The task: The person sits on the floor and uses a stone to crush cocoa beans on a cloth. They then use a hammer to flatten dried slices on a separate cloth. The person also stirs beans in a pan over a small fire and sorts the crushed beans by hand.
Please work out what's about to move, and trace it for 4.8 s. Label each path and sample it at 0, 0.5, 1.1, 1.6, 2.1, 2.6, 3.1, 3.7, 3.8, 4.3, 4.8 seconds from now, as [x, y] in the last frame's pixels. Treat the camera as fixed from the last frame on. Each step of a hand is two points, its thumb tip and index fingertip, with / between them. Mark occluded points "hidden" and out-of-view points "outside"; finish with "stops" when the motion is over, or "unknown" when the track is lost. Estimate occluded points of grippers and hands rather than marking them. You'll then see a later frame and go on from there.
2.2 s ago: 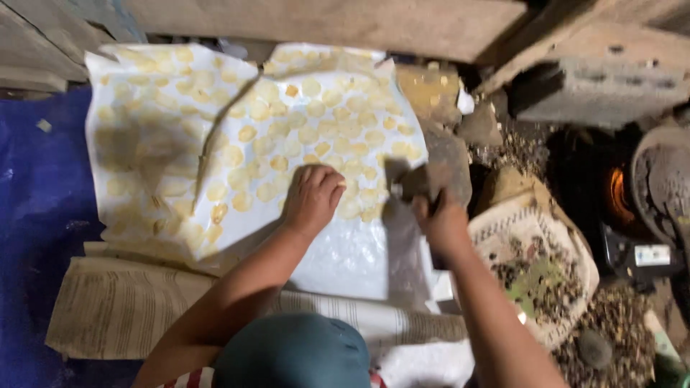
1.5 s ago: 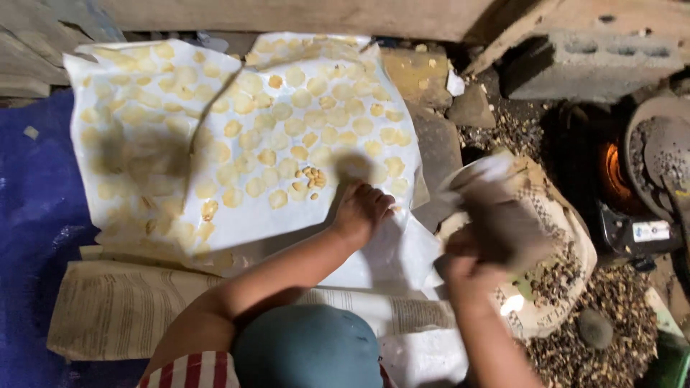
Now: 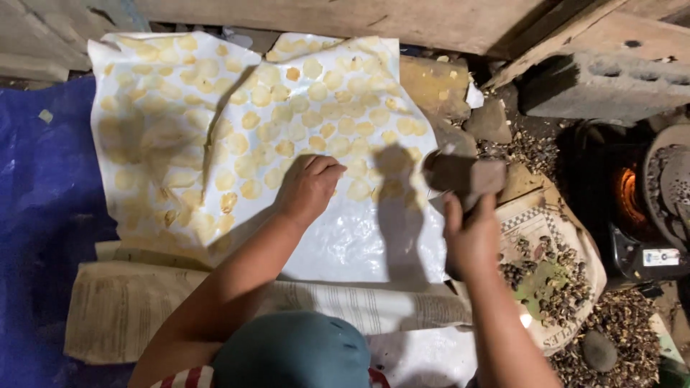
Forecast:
hammer with wooden handle: [466, 192] [442, 207] [444, 228] [443, 211] [392, 222] [391, 217] [371, 225] [375, 227] [377, 211] [371, 214] [391, 202]
left hand: [339, 177]/[344, 171] [340, 174]/[338, 167] [381, 204]/[376, 199] [368, 215]/[372, 211] [336, 186]/[336, 171] [338, 194]/[337, 191] [337, 195]/[336, 177] [327, 194]/[325, 184] [323, 193]/[321, 186] [312, 196]/[314, 193] [322, 198]/[320, 171]
right hand: [439, 200]/[461, 201] [423, 218]/[442, 224] [434, 240]/[430, 245] [425, 228]/[440, 228] [381, 240]/[405, 240] [378, 236]/[399, 236] [362, 240]/[367, 225] [362, 240]/[381, 239] [366, 226]/[384, 230] [360, 233]/[381, 225] [370, 232]/[370, 232]

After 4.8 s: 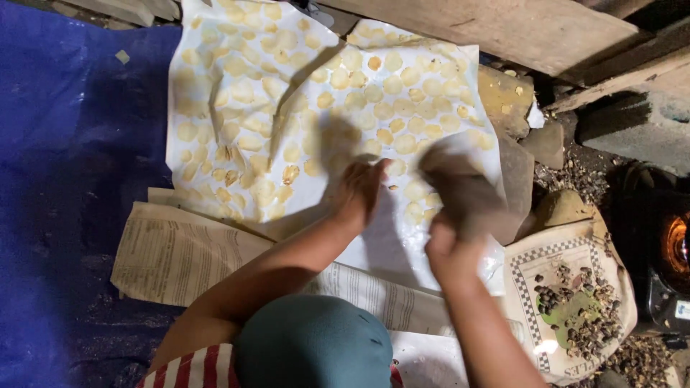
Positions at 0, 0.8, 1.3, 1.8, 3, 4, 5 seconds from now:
hammer with wooden handle: [466, 203] [421, 191] [407, 224] [473, 205] [394, 205] [373, 208] [327, 212]
left hand: [380, 187]/[386, 161] [364, 190]/[361, 188] [368, 199]/[374, 172] [371, 203]/[366, 198] [325, 197]/[334, 189] [314, 205]/[317, 202] [291, 187]/[277, 157]
right hand: [438, 228]/[437, 228] [409, 201]/[425, 206] [404, 242]/[416, 241] [448, 222]/[463, 226] [391, 221]/[403, 234] [365, 224]/[385, 224] [327, 234]/[329, 214]

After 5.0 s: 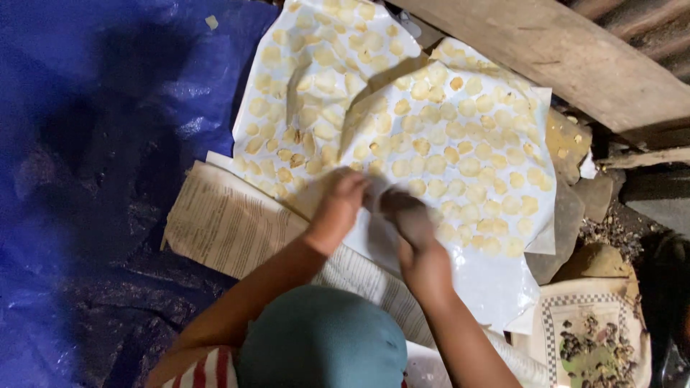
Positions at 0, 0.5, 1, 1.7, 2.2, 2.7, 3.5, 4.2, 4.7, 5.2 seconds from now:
hammer with wooden handle: [409, 219] [427, 211] [595, 252] [407, 200] [409, 188] [379, 194] [430, 216] [445, 246] stops
white sheet covered with yellow slices: [397, 142] [397, 142] [397, 142] [397, 142] [397, 142] [397, 142] [400, 152] [384, 147] [421, 153] [436, 157]
folded printed brown paper: [259, 234] [259, 234] [259, 234] [259, 234] [259, 234] [259, 234] [259, 234] [259, 234] [304, 223] [311, 209]
left hand: [367, 186]/[357, 154] [346, 180]/[352, 172] [391, 189]/[388, 186] [369, 149]/[370, 148] [353, 186]/[358, 168] [318, 180]/[318, 142] [241, 130]/[230, 118] [227, 109]/[227, 117] [182, 40]/[199, 44] [390, 186]/[396, 183]
right hand: [405, 239]/[409, 221] [407, 228]/[430, 232] [600, 241]/[567, 244] [396, 212]/[417, 210] [397, 202]/[416, 205] [372, 214]/[391, 216] [410, 228]/[432, 233] [547, 160]/[548, 165] [615, 201]/[615, 206] [529, 264]/[486, 260]

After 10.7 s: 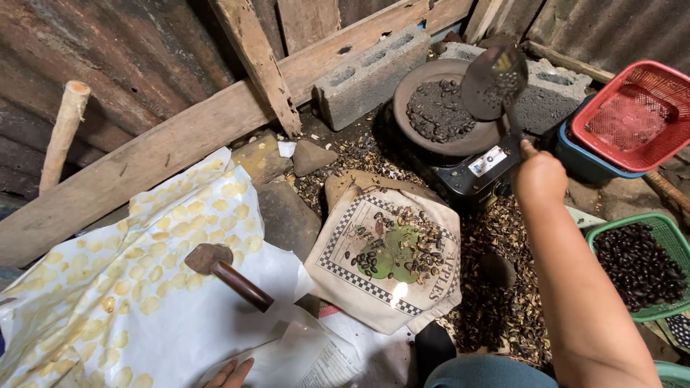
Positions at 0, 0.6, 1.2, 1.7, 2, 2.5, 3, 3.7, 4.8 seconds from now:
round grey stone: [496, 271] [496, 271] [496, 271] [492, 265] [428, 253] [395, 237] [383, 270] [384, 242] [386, 249]
perforated metal ladle: [501, 99] [453, 123] stops
left hand: [244, 385]/[251, 368] outside/[292, 354] [382, 269]/[380, 244] [382, 253]/[379, 247] [399, 257]/[392, 247] [369, 256]/[367, 246] [366, 254]/[366, 245] [366, 256]/[366, 246] [369, 252]/[372, 244]
right hand: [528, 160]/[526, 144] [429, 227]/[386, 216] [435, 260]/[436, 251] [482, 277]/[491, 260] [434, 262]/[436, 240] [398, 248]/[400, 224] [394, 286]/[388, 262] [391, 252]/[389, 229] [394, 265]/[392, 241]

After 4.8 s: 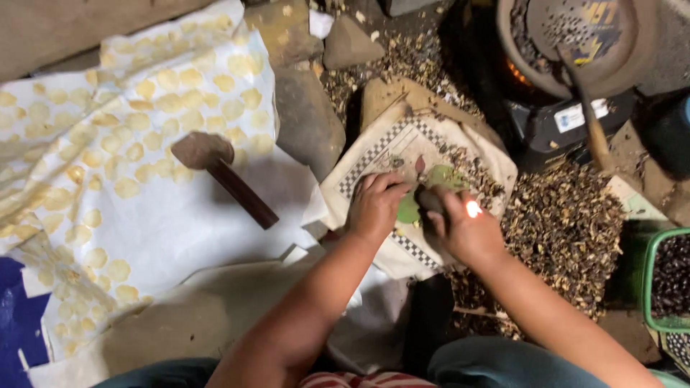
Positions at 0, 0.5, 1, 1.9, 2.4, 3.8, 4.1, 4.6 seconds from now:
left hand: [403, 194]/[409, 186] [396, 196]/[400, 178] [413, 200]/[410, 191] [412, 200]/[410, 192] [397, 196]/[401, 186] [408, 201]/[405, 188] [388, 196]/[392, 185] [397, 203]/[387, 177]
right hand: [431, 219]/[436, 190] [430, 200]/[439, 175] [441, 218]/[447, 191] [439, 224]/[438, 195] [437, 204]/[447, 180] [437, 218]/[441, 190] [426, 203]/[430, 174] [430, 217]/[426, 187]

